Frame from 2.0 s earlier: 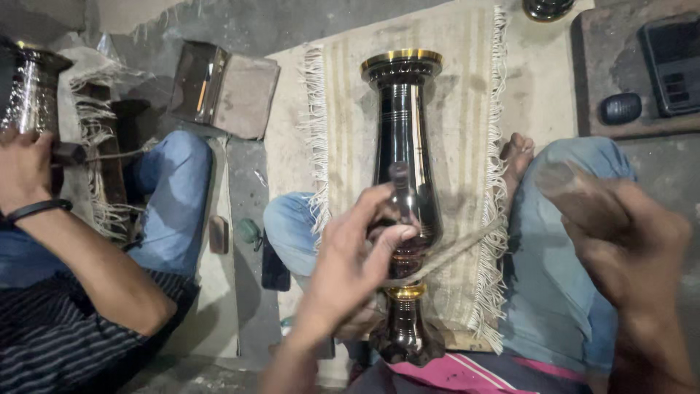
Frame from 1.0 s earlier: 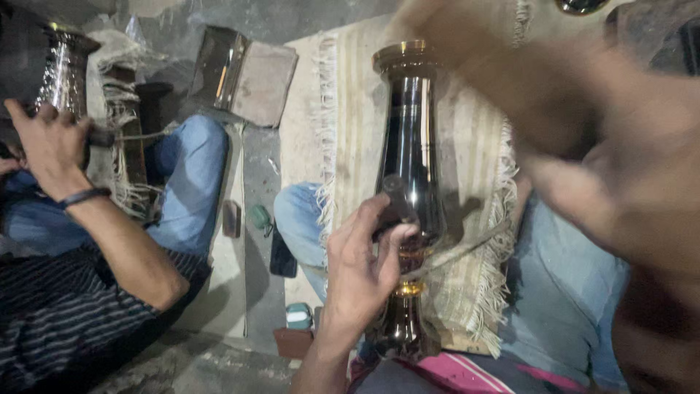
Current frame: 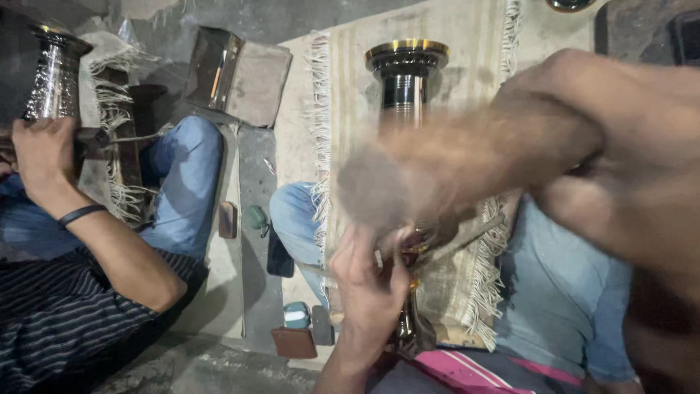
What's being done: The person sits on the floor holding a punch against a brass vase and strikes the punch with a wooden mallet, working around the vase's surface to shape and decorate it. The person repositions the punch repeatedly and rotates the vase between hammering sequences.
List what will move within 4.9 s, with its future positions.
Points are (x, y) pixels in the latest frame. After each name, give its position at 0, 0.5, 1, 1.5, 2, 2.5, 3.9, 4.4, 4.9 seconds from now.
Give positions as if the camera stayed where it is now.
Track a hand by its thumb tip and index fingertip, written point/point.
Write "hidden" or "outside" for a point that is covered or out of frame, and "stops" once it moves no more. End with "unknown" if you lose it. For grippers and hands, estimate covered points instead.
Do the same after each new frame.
dark metal punch: (387, 215) (384, 213) (381, 210) (382, 211) (431, 195) (466, 218) (394, 221) (404, 211) (426, 205)
wooden mallet stick: (487, 153) (425, 195) (446, 155) (460, 123) (518, 132) (656, 191) (593, 187) (509, 142) (545, 152)
left hand: (400, 241)/(393, 223) (400, 251)/(383, 227) (401, 228)/(385, 214) (401, 225)/(379, 204) (406, 227)/(417, 190) (422, 240)/(456, 208) (406, 229)/(394, 205) (404, 228)/(399, 199) (405, 226)/(414, 194)
right hand: (525, 188)/(477, 115) (526, 204)/(477, 141) (535, 181)/(515, 109) (532, 167)/(506, 97) (558, 160)/(550, 112) (580, 209)/(602, 191) (534, 205)/(561, 191) (572, 188)/(550, 121) (594, 184)/(579, 140)

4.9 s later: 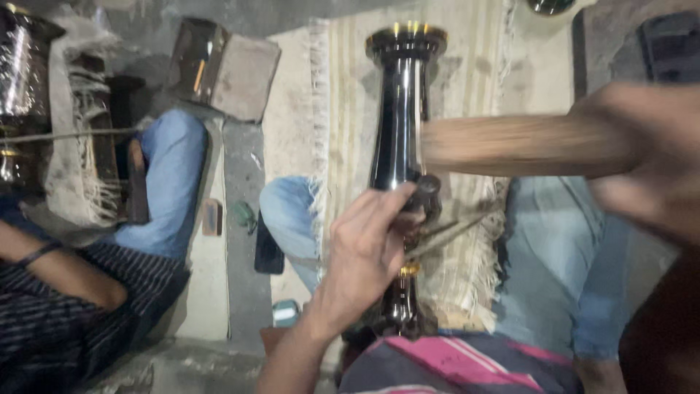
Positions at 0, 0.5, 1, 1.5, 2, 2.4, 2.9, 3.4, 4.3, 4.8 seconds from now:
black and gold brass vase: (402, 173) (402, 173) (402, 173) (402, 173) (402, 173) (402, 173) (402, 173) (402, 173) (415, 181) (417, 185)
dark metal punch: (421, 197) (446, 202) (460, 220) (452, 212) (433, 190) (441, 206) hidden hidden (353, 251) (358, 263)
wooden mallet stick: (530, 147) (659, 178) (571, 211) (598, 219) (649, 132) (654, 133) (466, 176) (386, 230) (429, 352) (463, 346)
left hand: (399, 218)/(410, 185) (402, 229)/(436, 188) (411, 235)/(453, 205) (413, 229)/(454, 206) (418, 217)/(425, 182) (407, 222)/(433, 190) (397, 235)/(400, 202) (401, 242)/(393, 221) (378, 278)/(369, 257) (379, 296)/(379, 269)
right hand: (576, 176)/(562, 134) (580, 192)/(599, 169) (581, 216)/(601, 198) (575, 215)/(589, 207) (573, 170)/(599, 153) (560, 136)/(582, 124) (558, 188)/(535, 130) (494, 232)/(464, 123) (458, 353)/(445, 318) (477, 346)/(456, 322)

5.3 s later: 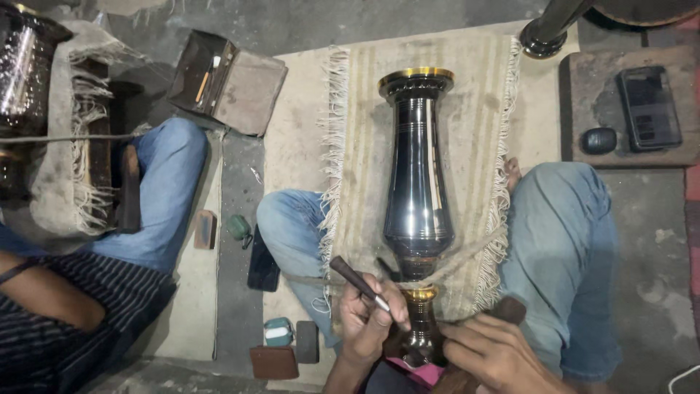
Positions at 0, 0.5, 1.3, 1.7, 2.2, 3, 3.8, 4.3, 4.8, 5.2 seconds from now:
dark metal punch: (360, 283) (392, 204) (405, 197) (411, 199) (423, 206) (440, 212) (437, 200) (458, 221) (445, 226) (416, 222)
wooden mallet stick: (470, 361) (592, 202) (547, 116) (519, 109) (524, 168) (528, 184) (589, 154) (604, 168) (652, 171) (528, 140)
left hand: (386, 313)/(380, 288) (403, 241)/(394, 211) (415, 227)/(406, 193) (415, 229)/(408, 195) (418, 230)/(414, 201) (423, 238)/(427, 210) (422, 230)/(425, 199) (434, 244)/(455, 210) (422, 245)/(438, 216) (412, 239)/(410, 220)
right hand: (457, 378)/(456, 351) (532, 216)/(535, 203) (530, 177)/(558, 116) (592, 154)/(543, 89) (591, 191)/(558, 129) (582, 208)/(565, 159) (508, 203)/(536, 163) (601, 213)/(626, 174) (598, 227)/(601, 188) (535, 181)/(532, 105)

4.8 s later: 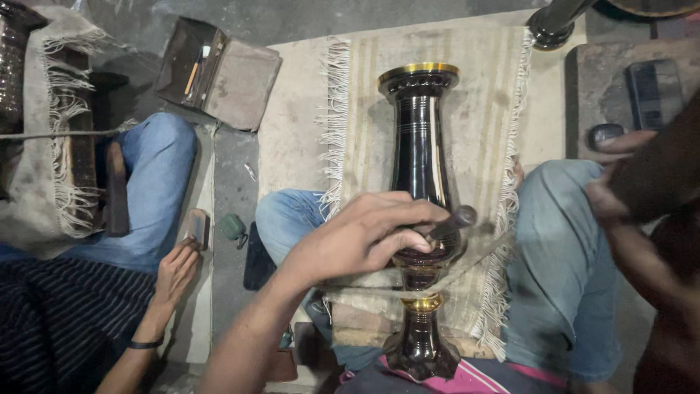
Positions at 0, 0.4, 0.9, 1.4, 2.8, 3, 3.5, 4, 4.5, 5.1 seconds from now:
dark metal punch: (448, 227) (419, 222) (382, 227) (384, 241) (464, 234) (470, 242) (473, 269) (465, 272) (400, 209) (397, 209)
wooden mallet stick: (662, 170) (539, 139) (423, 184) (436, 201) (587, 201) (595, 211) (655, 248) (560, 285) (567, 147) (444, 115)
left hand: (425, 247)/(441, 216) (414, 240)/(412, 220) (399, 240)/(394, 234) (398, 239)/(387, 227) (439, 253)/(453, 222) (440, 256)/(461, 226) (420, 266)/(464, 247) (405, 266)/(462, 257) (410, 235)/(402, 205) (407, 234)/(396, 209)
right hand: (604, 227)/(609, 187) (546, 182)/(546, 102) (517, 191)/(448, 142) (546, 216)/(472, 163) (603, 229)/(628, 189) (610, 237)/(636, 203) (612, 248)/(636, 228) (596, 254)/(611, 200) (567, 203)/(596, 129) (511, 139)/(460, 55)

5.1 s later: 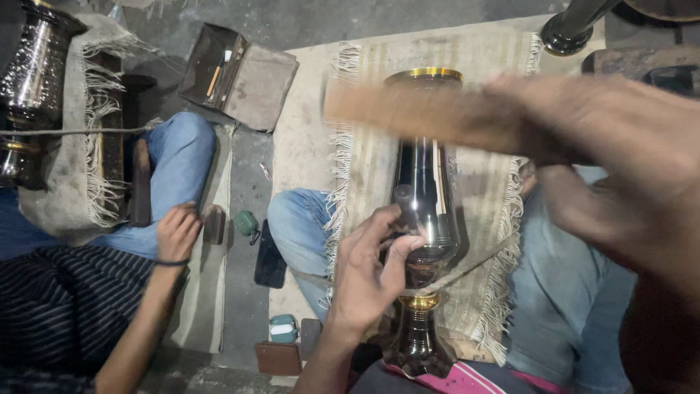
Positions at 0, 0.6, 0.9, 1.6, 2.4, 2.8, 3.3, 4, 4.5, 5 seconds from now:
dark metal punch: (405, 211) (394, 232) (383, 241) (384, 219) (454, 220) (478, 242) (482, 270) (405, 220) (413, 223) (445, 230)
wooden mallet stick: (448, 118) (389, 186) (414, 207) (385, 129) (672, 144) (680, 236) (582, 278) (567, 183) (476, 166) (598, 191)
left hand: (414, 236)/(404, 210) (406, 243)/(399, 236) (404, 247)/(392, 236) (412, 236)/(387, 218) (426, 247)/(442, 216) (438, 257)/(466, 231) (420, 263)/(481, 250) (416, 239)/(404, 217) (421, 236)/(414, 226) (419, 253)/(435, 220)
right hand: (515, 144)/(464, 60) (530, 208)/(479, 144) (498, 222)/(452, 166) (530, 164)/(474, 93) (593, 202)/(605, 153) (610, 233)/(641, 217) (599, 251)/(640, 232) (576, 221)/(589, 155) (579, 188)/(523, 101) (624, 215)/(581, 145)

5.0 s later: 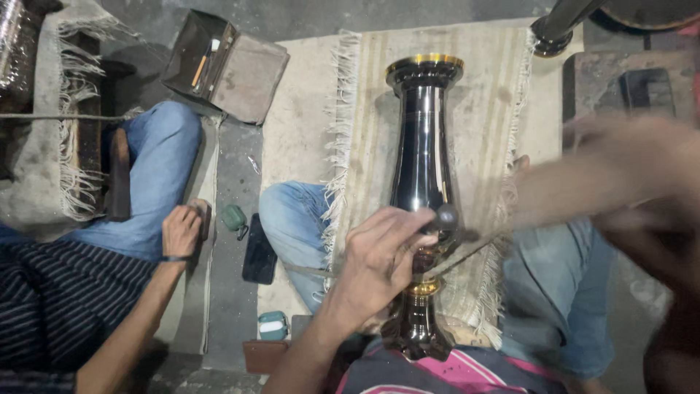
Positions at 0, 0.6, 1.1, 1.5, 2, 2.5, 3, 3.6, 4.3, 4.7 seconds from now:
dark metal punch: (440, 221) (470, 256) (420, 210) (430, 218) hidden hidden hidden (334, 275) (346, 266) (334, 255)
wooden mallet stick: (580, 184) (655, 226) (597, 184) (524, 159) (508, 191) (443, 197) (386, 220) (450, 326) (418, 320) (453, 304)
left hand: (413, 244)/(430, 211) (413, 252)/(457, 233) (413, 229)/(418, 197) (415, 237)/(421, 212) (404, 247)/(429, 225) (405, 240)/(413, 229) (397, 243)/(399, 232) (371, 274)/(353, 263) (374, 280)/(359, 262) (368, 269)/(356, 249)
right hand: (603, 207)/(565, 140) (593, 231)/(611, 179) (586, 219)/(605, 161) (594, 180)/(566, 91) (560, 203)/(533, 126) (552, 199)/(507, 130) (474, 178)/(436, 126) (481, 332)/(458, 284) (432, 359)/(440, 302) (464, 353)/(451, 294)

